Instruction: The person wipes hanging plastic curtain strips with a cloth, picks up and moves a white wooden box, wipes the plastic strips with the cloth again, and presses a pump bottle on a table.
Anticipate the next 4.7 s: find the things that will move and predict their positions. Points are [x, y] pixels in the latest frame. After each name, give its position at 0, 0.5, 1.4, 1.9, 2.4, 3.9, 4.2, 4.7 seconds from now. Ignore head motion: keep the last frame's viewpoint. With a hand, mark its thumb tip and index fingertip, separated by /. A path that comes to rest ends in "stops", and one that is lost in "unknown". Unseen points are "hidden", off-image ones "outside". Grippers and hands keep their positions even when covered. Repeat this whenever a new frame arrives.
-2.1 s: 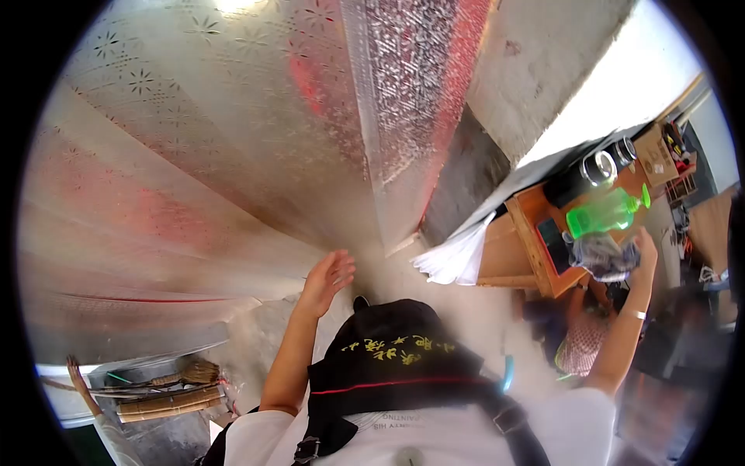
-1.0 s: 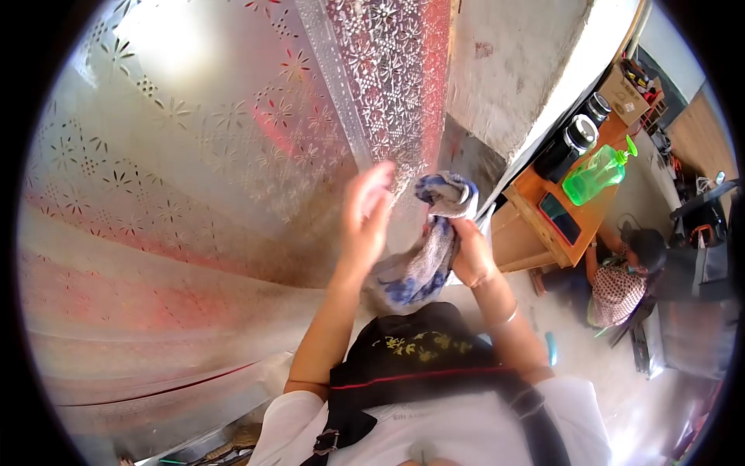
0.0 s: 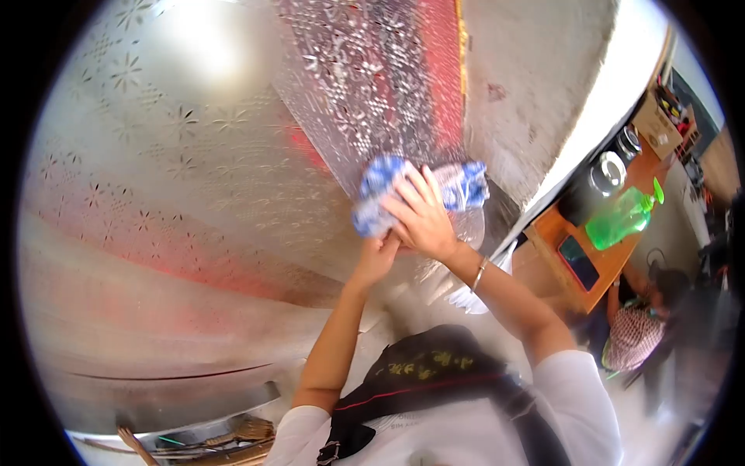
blue and white cloth: [407, 192] [433, 95] [421, 261] [436, 292] [406, 405] [323, 309] [245, 176] hidden
clear floral plastic curtain strip: [378, 105] [389, 179] [395, 200] [439, 298] [363, 411] [301, 6] outside outside
left hand: [401, 225]/[405, 211] [403, 247]/[414, 229] [398, 283]/[397, 268] [386, 338]/[381, 317] [355, 431]/[366, 415] [349, 364]/[361, 343] [367, 280]/[382, 260] [338, 71]/[335, 46]
right hand: [393, 210]/[381, 188] [320, 71]/[288, 46] [414, 276]/[411, 253] [406, 320]/[400, 306] [376, 420]/[373, 406] [223, 278]/[150, 265] [257, 139]/[184, 130] unknown

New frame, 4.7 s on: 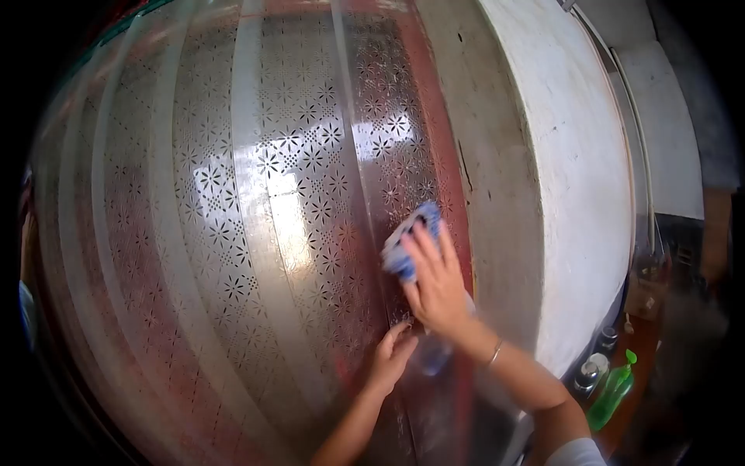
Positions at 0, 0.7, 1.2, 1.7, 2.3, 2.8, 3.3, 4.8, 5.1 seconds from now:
blue and white cloth: [416, 250] [395, 174] [424, 250] [420, 322] [387, 204] [436, 198] [458, 329] [434, 285] [454, 349]
clear floral plastic curtain strip: [413, 250] [412, 259] [429, 301] [419, 251] [417, 274] [422, 281] [418, 289] [422, 320] [419, 298]
left hand: [411, 335]/[409, 320] [388, 345]/[396, 340] [401, 338]/[409, 335] [392, 343]/[399, 338] [392, 350]/[399, 345] [403, 352]/[410, 349] [407, 352]/[415, 350] [397, 343]/[402, 340] [399, 340]/[405, 339]
right hand: [414, 272]/[411, 233] [375, 118]/[364, 94] [407, 173]/[382, 156] [405, 312]/[374, 304] [377, 168]/[353, 147] [436, 119]/[414, 98] [457, 312]/[463, 284] [439, 235]/[446, 207] [456, 336]/[460, 311]

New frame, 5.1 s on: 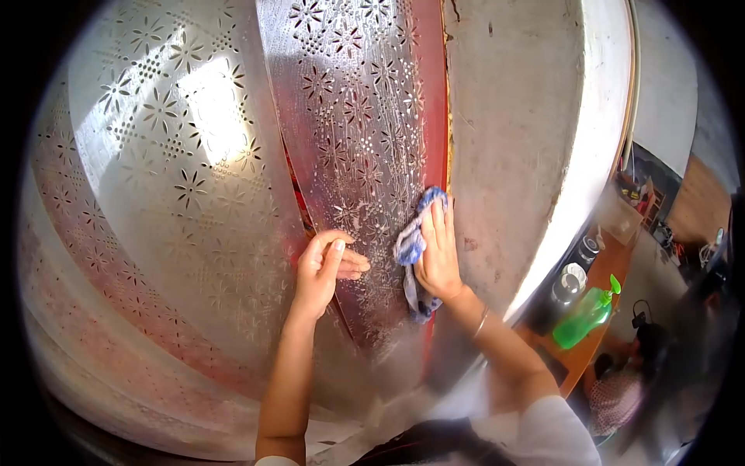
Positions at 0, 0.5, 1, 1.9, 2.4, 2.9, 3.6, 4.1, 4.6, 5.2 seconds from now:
blue and white cloth: [419, 250] [384, 107] [342, 104] outside outside [397, 106] [402, 81] [400, 273] [348, 145] [409, 232]
clear floral plastic curtain strip: [367, 175] [362, 194] [371, 125] [353, 27] [380, 44] [372, 104] [379, 191] [380, 178] [378, 231] [371, 217]
left hand: [339, 239]/[348, 236] [337, 238]/[345, 235] [331, 234]/[342, 234] [322, 241]/[331, 242] [347, 242]/[354, 241] [353, 254]/[362, 253] [351, 254]/[359, 255] [349, 240]/[354, 239] [349, 248]/[355, 249] [377, 284]/[383, 277]
right hand: [421, 231]/[428, 196] outside [293, 35]/[262, 17] unknown

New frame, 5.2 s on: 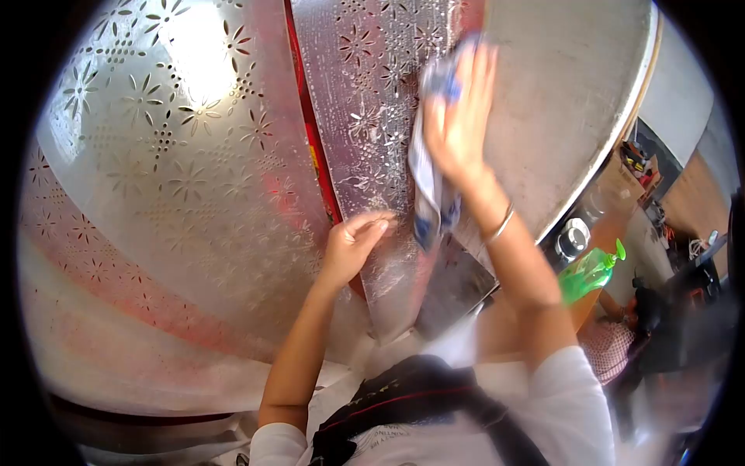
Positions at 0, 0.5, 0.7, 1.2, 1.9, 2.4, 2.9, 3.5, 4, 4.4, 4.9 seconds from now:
blue and white cloth: [433, 157] [405, 250] [380, 216] [333, 223] [419, 224] [447, 198] [429, 279] [416, 296] [389, 302] [379, 297] [377, 299]
clear floral plastic curtain strip: [378, 140] [387, 145] [387, 122] [393, 151] [386, 164] [354, 138] [370, 168] [388, 201] [383, 205] [388, 210] [381, 208]
left hand: [383, 219]/[389, 211] [373, 226]/[375, 219] [370, 224]/[371, 218] [357, 228]/[356, 214] [386, 232]/[391, 226] [385, 237]/[391, 233] [389, 238]/[393, 233] [375, 233]/[396, 223] [368, 236]/[390, 232] [365, 243]/[392, 246] [370, 257]/[389, 260]
right hand: [432, 89]/[467, 45] [376, 221]/[346, 199] [370, 162]/[330, 144] [332, 180]/[307, 153] [427, 183]/[445, 145] [403, 174]/[435, 137] [417, 260]/[431, 251] [378, 279]/[388, 261] [357, 293]/[370, 268] [362, 300]/[369, 279] [366, 298]/[376, 280]

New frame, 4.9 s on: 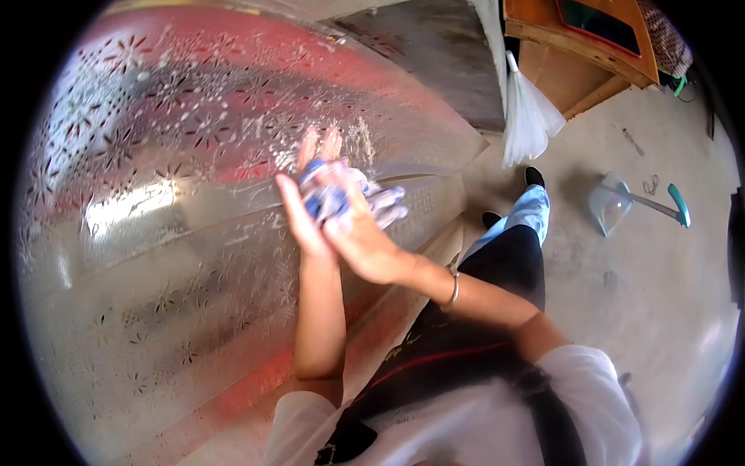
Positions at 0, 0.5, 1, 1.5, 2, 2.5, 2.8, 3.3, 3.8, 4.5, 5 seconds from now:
blue and white cloth: [347, 195] [380, 144] [405, 118] [406, 96] [388, 96] [403, 109] [391, 82] [389, 150] [362, 161] [403, 119] [391, 168]
clear floral plastic curtain strip: [209, 128] [214, 119] [213, 123] [212, 122] [212, 128] [214, 129] [215, 126] [222, 112] [225, 122] [229, 123] [239, 119]
left hand: [268, 175]/[311, 136] [282, 155]/[323, 115] [285, 154]/[327, 113] [292, 148]/[335, 111] [296, 146]/[332, 110] [299, 147]/[335, 114] [301, 146]/[339, 115] [290, 139]/[329, 111] [283, 142]/[326, 117] [298, 140]/[347, 114] [302, 143]/[357, 113]
right hand: [327, 213]/[324, 174] [332, 172]/[322, 147] [369, 94]/[377, 74] [341, 86]/[351, 47] [313, 122]/[312, 76] [338, 102]/[350, 67] [323, 88]/[327, 46] [349, 192]/[341, 154] [334, 196]/[325, 163] [364, 114]/[366, 81] [361, 193]/[346, 160]

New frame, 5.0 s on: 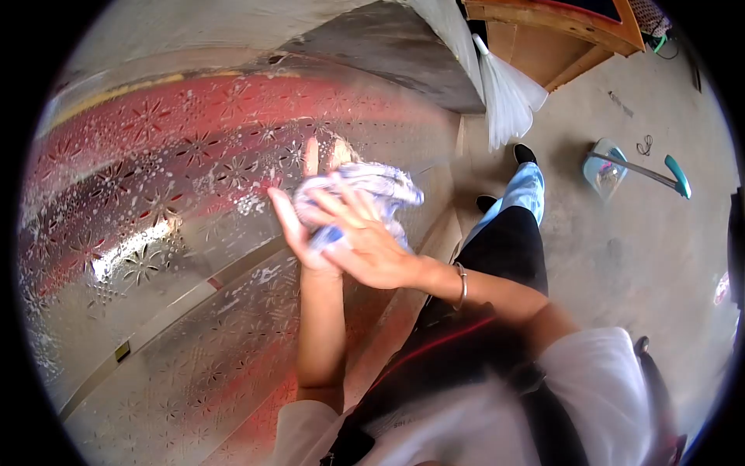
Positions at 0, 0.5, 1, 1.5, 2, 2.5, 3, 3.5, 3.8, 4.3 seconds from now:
blue and white cloth: [359, 198] [400, 163] [406, 136] [384, 136] [377, 112] [407, 109] [419, 112] [324, 100] [419, 123] [213, 108]
clear floral plastic curtain strip: [198, 181] [195, 182] [196, 187] [211, 175] [208, 178] [194, 189] [192, 187] [186, 196] [194, 183] [141, 233]
left hand: [265, 189]/[315, 144] [269, 183]/[320, 135] [273, 189]/[323, 145] [323, 171]/[338, 143] [334, 169]/[350, 143] [350, 161]/[364, 137] [343, 167]/[356, 143] [337, 182]/[349, 160] [335, 172]/[348, 147] [344, 176]/[352, 158]
right hand: [331, 232]/[312, 197] [366, 149]/[358, 140] [359, 141]/[360, 121] [327, 154]/[324, 115] [330, 118]/[327, 90] [363, 102]/[366, 85] [376, 108]/[380, 99] [295, 141]/[281, 122] [379, 109]/[390, 108] [183, 184]/[156, 111]

